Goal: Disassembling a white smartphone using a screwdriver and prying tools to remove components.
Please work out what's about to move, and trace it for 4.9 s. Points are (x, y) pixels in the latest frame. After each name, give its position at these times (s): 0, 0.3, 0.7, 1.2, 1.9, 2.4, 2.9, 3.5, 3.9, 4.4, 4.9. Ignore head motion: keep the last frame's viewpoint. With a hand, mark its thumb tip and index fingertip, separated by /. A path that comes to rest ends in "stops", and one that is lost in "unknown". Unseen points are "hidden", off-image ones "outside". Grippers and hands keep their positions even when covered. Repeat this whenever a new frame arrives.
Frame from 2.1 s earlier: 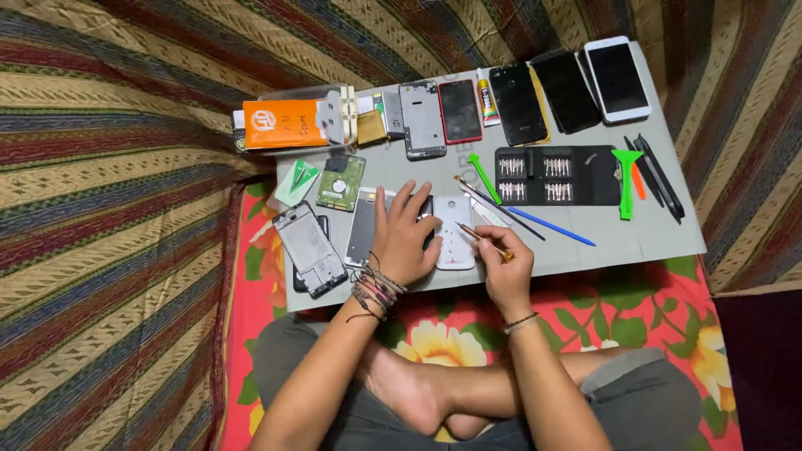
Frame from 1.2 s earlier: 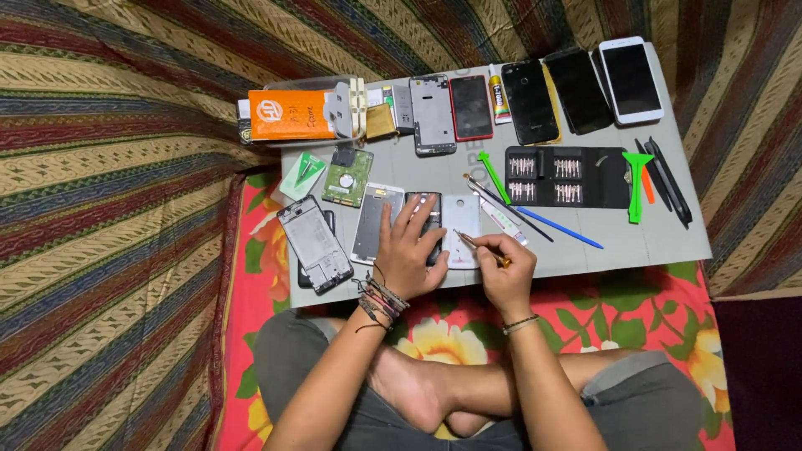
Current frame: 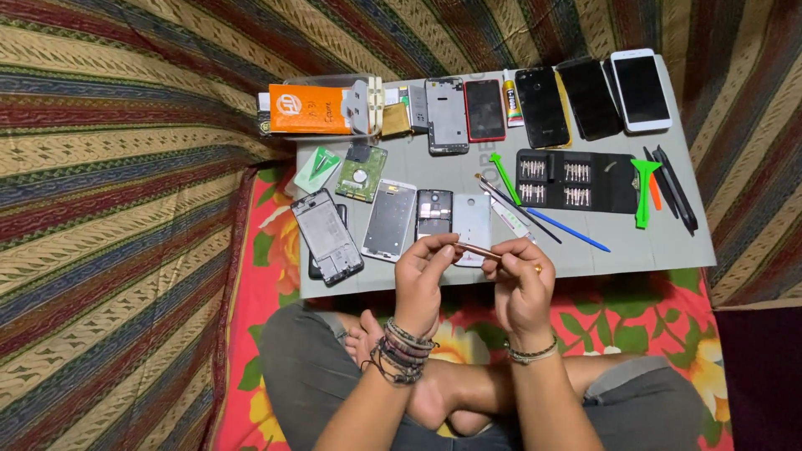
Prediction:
copper precision screwdriver with gold cap: (494, 256) (492, 261) (483, 258) (473, 254) (468, 238) (492, 187) (485, 186) (482, 183) (475, 176) (475, 174) (468, 174)
left hand: (451, 249)/(456, 236) (445, 249)/(453, 242) (436, 242)/(444, 239) (444, 243)/(448, 237) (432, 237)/(426, 222) (449, 235)/(430, 193) (454, 248)/(432, 201) stops
right hand: (508, 258)/(497, 251) (505, 262)/(492, 254) (482, 256)/(484, 249) (472, 255)/(472, 249) (472, 238)/(465, 231) (487, 185)/(488, 180) (479, 184)/(480, 179) (476, 180)/(476, 177) (465, 176)/(466, 175) stops

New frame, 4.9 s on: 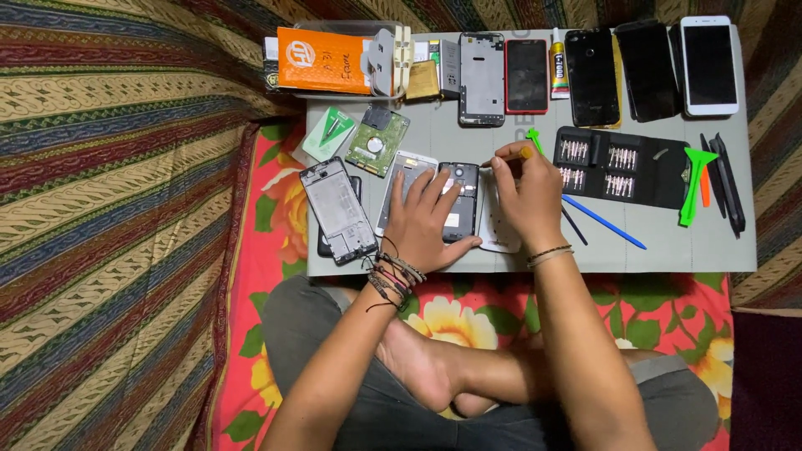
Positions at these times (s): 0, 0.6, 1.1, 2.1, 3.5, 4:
copper precision screwdriver with gold cap: (508, 159) (494, 151) (487, 155) hidden hidden hidden
right hand: (498, 160)/(501, 158) (485, 159)/(494, 156) (492, 154)/(482, 127) (484, 157)/(498, 148) stops

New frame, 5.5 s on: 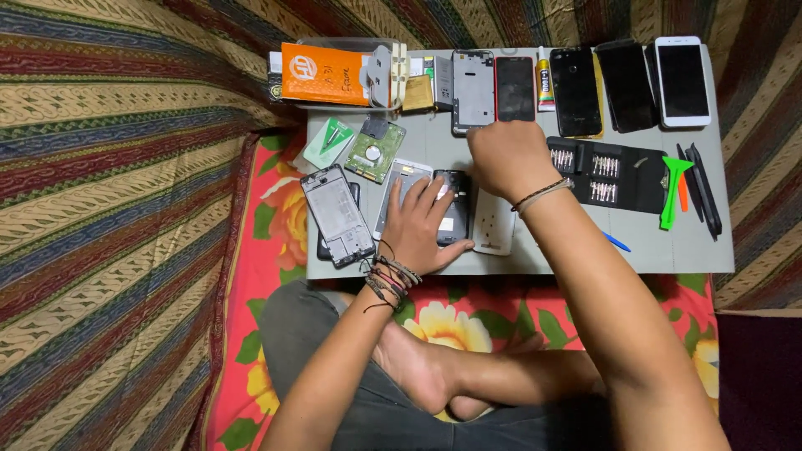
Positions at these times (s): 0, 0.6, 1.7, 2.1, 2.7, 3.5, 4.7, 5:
copper precision screwdriver with gold cap: hidden hidden hidden hidden (488, 157) (534, 212) (521, 238) (519, 238)
left hand: (474, 243)/(452, 193) (472, 240)/(448, 191) (474, 241)/(451, 191) (473, 241)/(451, 191) (473, 241)/(451, 192) (475, 246)/(456, 204) (482, 248)/(465, 208) (475, 238)/(460, 212)
right hand: (481, 163)/(492, 155) (478, 157)/(485, 156) (482, 162)/(494, 158) (480, 158)/(488, 156) (499, 161)/(507, 158) (532, 213)/(533, 211) (519, 238)/(521, 233) (519, 239)/(521, 232)

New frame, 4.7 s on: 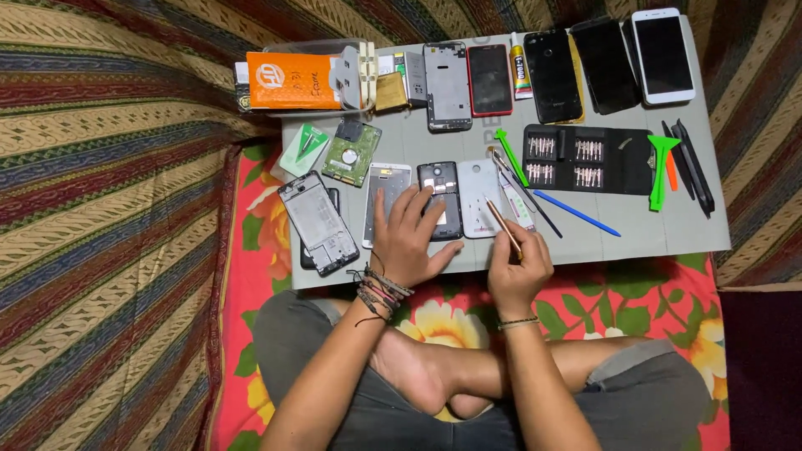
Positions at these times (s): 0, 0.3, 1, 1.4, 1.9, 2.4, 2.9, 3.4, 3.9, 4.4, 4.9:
copper precision screwdriver with gold cap: (504, 228) (502, 228) (498, 228) (502, 229) (461, 273) (448, 278) (457, 305) (448, 311) (447, 311) (452, 309) (453, 299)
left hand: (464, 241)/(444, 202) (457, 231)/(440, 206) (451, 230)/(435, 207) (448, 231)/(433, 209) (420, 255)/(411, 236) (399, 263)/(406, 242) (344, 283)/(385, 239) (347, 303)/(381, 241) (367, 318)/(386, 244) (370, 319)/(395, 244) (349, 299)/(385, 238)
right hand: (501, 228)/(504, 223) (502, 229)/(503, 221) (498, 231)/(499, 223) (505, 236)/(504, 225) (464, 283)/(460, 272) (456, 288)/(449, 275) (461, 316)/(457, 302) (454, 322)/(451, 306) (449, 320)/(448, 305) (455, 320)/(452, 305) (465, 314)/(456, 302)

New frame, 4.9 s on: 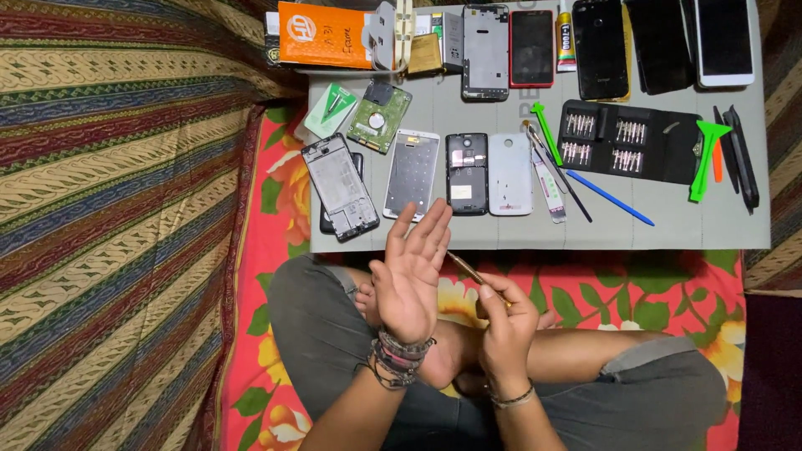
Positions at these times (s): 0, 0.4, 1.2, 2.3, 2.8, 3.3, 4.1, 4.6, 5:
copper precision screwdriver with gold cap: (475, 276) (482, 244) (446, 261) (470, 254) (471, 266) (461, 274) (456, 291) (468, 288) (480, 290)
left hand: (375, 262)/(415, 205) (363, 247)/(411, 198) (397, 264)/(410, 202) (458, 268)/(460, 265) (454, 287)/(454, 289) (404, 249)/(407, 249) (415, 273)/(417, 267) (424, 273)/(424, 269) (428, 272)/(427, 270)
right hand: (487, 291)/(478, 278) (464, 260)/(457, 262) (430, 264)/(430, 260) (463, 269)/(457, 272) (467, 286)/(465, 293) (456, 286)/(448, 272) (463, 306)/(460, 283) (480, 300)/(474, 283) (500, 302)/(492, 288)

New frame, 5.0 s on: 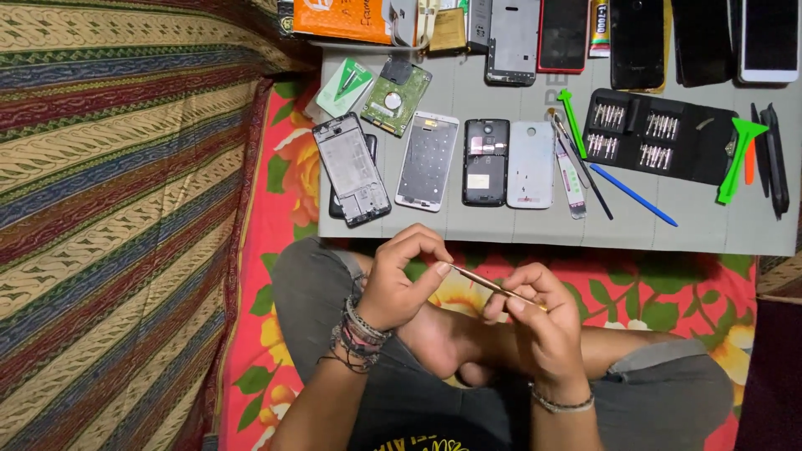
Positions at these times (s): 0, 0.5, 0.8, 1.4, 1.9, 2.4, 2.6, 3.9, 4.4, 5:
copper precision screwdriver with gold cap: (497, 289) (512, 262) (510, 260) (515, 218) (497, 200) (498, 197) (495, 196) (476, 190) (476, 189) hidden
left hand: (444, 268)/(444, 265) (469, 257)/(472, 255) (473, 260)/(474, 254) (454, 210)/(446, 190) (457, 208)/(451, 187) (458, 209)/(452, 186) (458, 210)/(452, 187) (463, 197)/(460, 196) (457, 203)/(455, 189) (453, 204)/(457, 193)
right hand: (516, 302)/(508, 287) (505, 264)/(491, 250) (506, 260)/(493, 246) (490, 213)/(497, 205) (475, 203)/(478, 195) (477, 200)/(479, 193) (475, 199)/(478, 192) (469, 196)/(488, 155) (474, 187)/(473, 182) (472, 187)/(494, 185)

